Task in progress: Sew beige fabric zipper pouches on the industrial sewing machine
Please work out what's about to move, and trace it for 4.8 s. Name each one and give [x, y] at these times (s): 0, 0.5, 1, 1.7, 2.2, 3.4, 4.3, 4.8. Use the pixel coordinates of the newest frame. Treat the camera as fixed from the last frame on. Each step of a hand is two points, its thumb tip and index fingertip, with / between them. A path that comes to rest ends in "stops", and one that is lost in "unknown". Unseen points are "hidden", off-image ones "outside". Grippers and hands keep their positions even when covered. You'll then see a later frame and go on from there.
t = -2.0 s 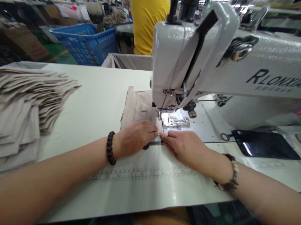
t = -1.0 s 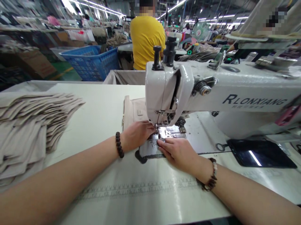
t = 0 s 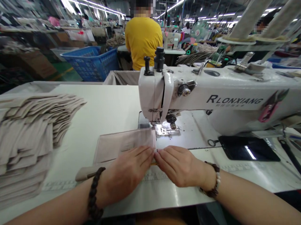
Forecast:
beige zipper pouch: [126, 150] [128, 145] [128, 134] [129, 131] [130, 127] [105, 116] [126, 93] [126, 93]
metal swing-away seam guide: [167, 131] [167, 131] [164, 132] hidden hidden [170, 140] stops
left hand: [146, 163]/[156, 156] [150, 153]/[156, 150] [149, 134]/[155, 132] [148, 140]/[153, 136] [148, 137]/[154, 134] [124, 112]/[130, 112] outside outside
right hand: [162, 163]/[158, 159] [160, 155]/[162, 158] [158, 137]/[162, 134] [156, 147]/[158, 139] [157, 144]/[157, 134] [160, 141]/[156, 139] [172, 180]/[168, 166] unknown

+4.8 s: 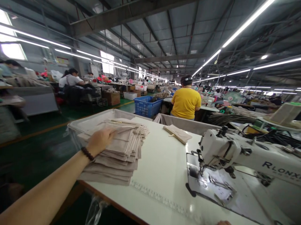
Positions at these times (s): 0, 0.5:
beige zipper pouch: [113, 133] [177, 178]
left hand: [116, 132]/[117, 133] [173, 200]/[176, 201]

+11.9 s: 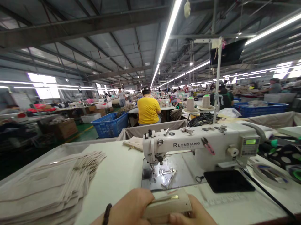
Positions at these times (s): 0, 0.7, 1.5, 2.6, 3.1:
beige zipper pouch: [167, 207] outside [170, 216] [133, 219] [133, 219]
left hand: outside/[150, 218] [148, 200]/[146, 201] [155, 204]/[157, 207] [143, 189]/[146, 192] [146, 184]/[144, 192]
right hand: [171, 214]/[166, 197] [175, 207]/[176, 222] [184, 218]/[173, 218] [152, 207]/outside [152, 207]/outside

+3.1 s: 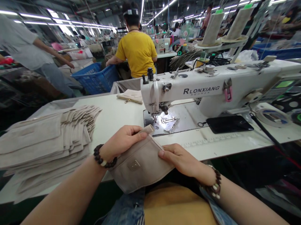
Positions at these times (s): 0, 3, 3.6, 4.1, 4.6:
beige zipper pouch: [140, 161] [137, 144] [137, 149] [143, 129] [143, 130]
left hand: [150, 134]/[148, 139] [151, 126]/[149, 129] [153, 131]/[150, 134] unknown
right hand: [158, 152]/[165, 163] [167, 142]/[161, 142] [163, 154]/[163, 153] [160, 135]/[161, 135] [160, 135]/[160, 136]

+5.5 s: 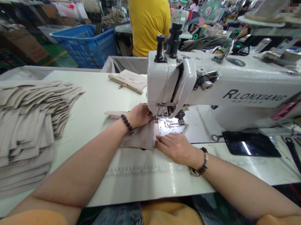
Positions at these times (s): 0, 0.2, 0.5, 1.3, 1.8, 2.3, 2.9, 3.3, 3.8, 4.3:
beige zipper pouch: [139, 132] [138, 132] [139, 129] [131, 124] [131, 125] [131, 125] [132, 114] [131, 111] [130, 109] [142, 159]
metal swing-away seam guide: [177, 128] [177, 128] [177, 128] [170, 124] stops
left hand: [153, 115]/[152, 114] [154, 115]/[152, 114] [151, 113]/[151, 113] [157, 143]/[157, 138] [157, 142]/[157, 140] [156, 145]/[158, 144] [154, 131]/[158, 130] [153, 123]/[157, 124] [150, 117]/[151, 118] [145, 155]/[151, 145]
right hand: [159, 145]/[159, 146] [159, 146]/[158, 146] [159, 141]/[158, 142] [163, 127]/[171, 125] [165, 145]/[166, 144] [163, 148]/[159, 144] [161, 139]/[162, 137] stops

